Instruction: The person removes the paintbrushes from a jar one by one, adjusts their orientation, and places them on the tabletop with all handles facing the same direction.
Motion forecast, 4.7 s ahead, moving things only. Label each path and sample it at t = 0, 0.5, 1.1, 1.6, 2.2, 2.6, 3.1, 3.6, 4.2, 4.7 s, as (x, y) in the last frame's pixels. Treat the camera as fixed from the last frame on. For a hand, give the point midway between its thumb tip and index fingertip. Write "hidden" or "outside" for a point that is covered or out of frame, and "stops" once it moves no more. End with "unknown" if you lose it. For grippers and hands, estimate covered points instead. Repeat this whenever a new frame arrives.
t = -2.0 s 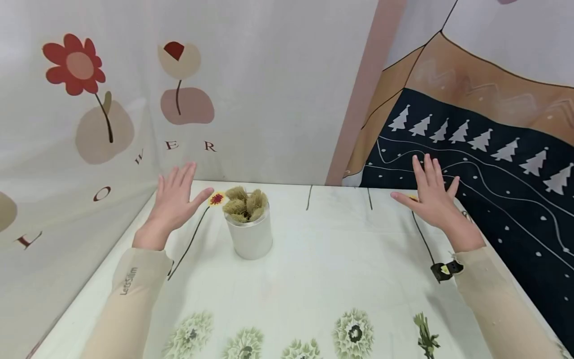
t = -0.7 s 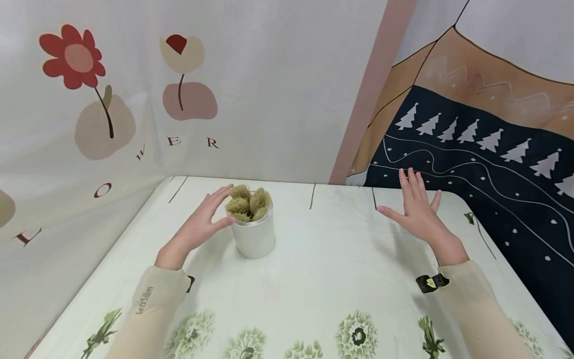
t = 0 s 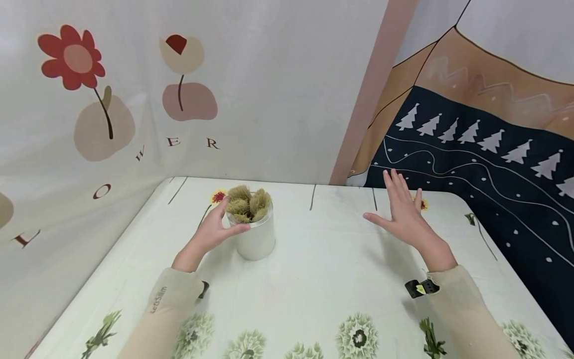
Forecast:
right hand: (368, 193) (353, 192) (328, 192) (313, 198) (295, 207) (277, 215) (260, 220) (250, 219) (250, 216) (249, 213)

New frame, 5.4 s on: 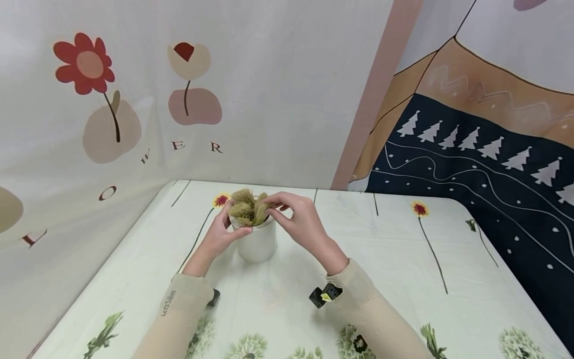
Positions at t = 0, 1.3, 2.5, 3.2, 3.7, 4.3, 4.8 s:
orange-handled paintbrush: (261, 212) (267, 209) (281, 204) (293, 201) (300, 200) (306, 200) (309, 202)
right hand: (256, 208) (270, 197) (295, 185) (310, 181) (317, 180) (322, 180) (324, 183)

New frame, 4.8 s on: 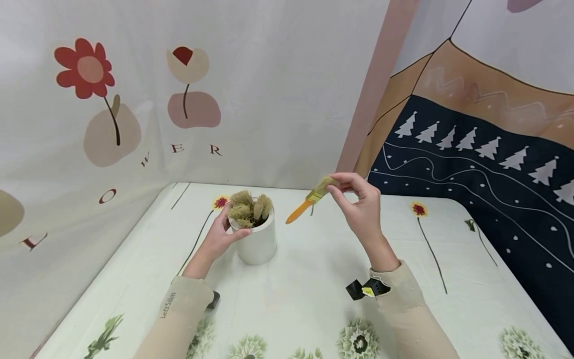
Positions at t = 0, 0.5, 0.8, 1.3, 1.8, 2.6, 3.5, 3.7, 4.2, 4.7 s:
orange-handled paintbrush: (308, 202) (308, 205) (309, 207) (309, 210) (310, 217) (312, 230) (315, 239) (315, 241) (315, 244) (315, 246)
right hand: (322, 183) (321, 186) (321, 188) (321, 190) (318, 193) (313, 198) (312, 203) (311, 205) (311, 209) (311, 213)

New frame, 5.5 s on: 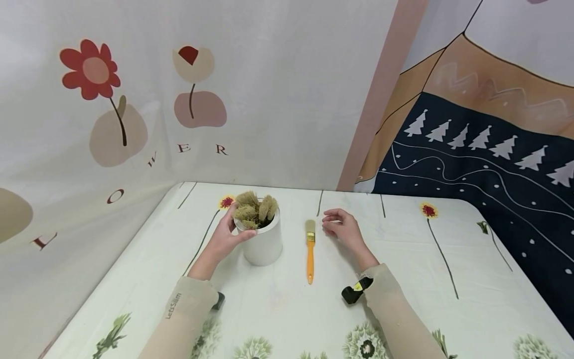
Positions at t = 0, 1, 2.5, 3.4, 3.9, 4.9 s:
right hand: (317, 219) (317, 218) (303, 214) (277, 211) (260, 215) (243, 225)

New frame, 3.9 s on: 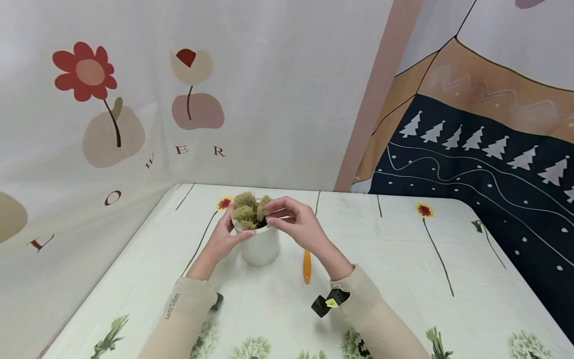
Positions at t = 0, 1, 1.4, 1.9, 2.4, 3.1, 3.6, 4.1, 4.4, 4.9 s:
orange-handled paintbrush: hidden (243, 225) (243, 224) (243, 224) (243, 223) (245, 221) (249, 219) (257, 217) (262, 214) (270, 208)
right hand: (258, 216) (241, 226) (239, 225) (238, 225) (239, 225) (240, 220) (244, 216) (252, 210) (260, 203) (273, 193)

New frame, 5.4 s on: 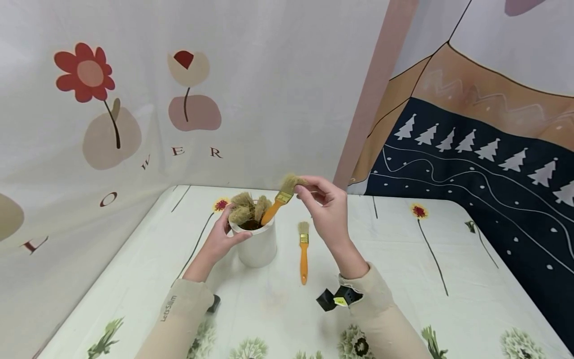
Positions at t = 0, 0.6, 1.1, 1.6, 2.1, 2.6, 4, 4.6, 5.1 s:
orange-handled paintbrush: (279, 202) (299, 204) (310, 208) (314, 214) (316, 223) (317, 236) (318, 249) stops
right hand: (288, 186) (310, 181) (320, 183) (323, 187) (323, 194) (317, 206) (307, 211) (271, 207) (251, 207)

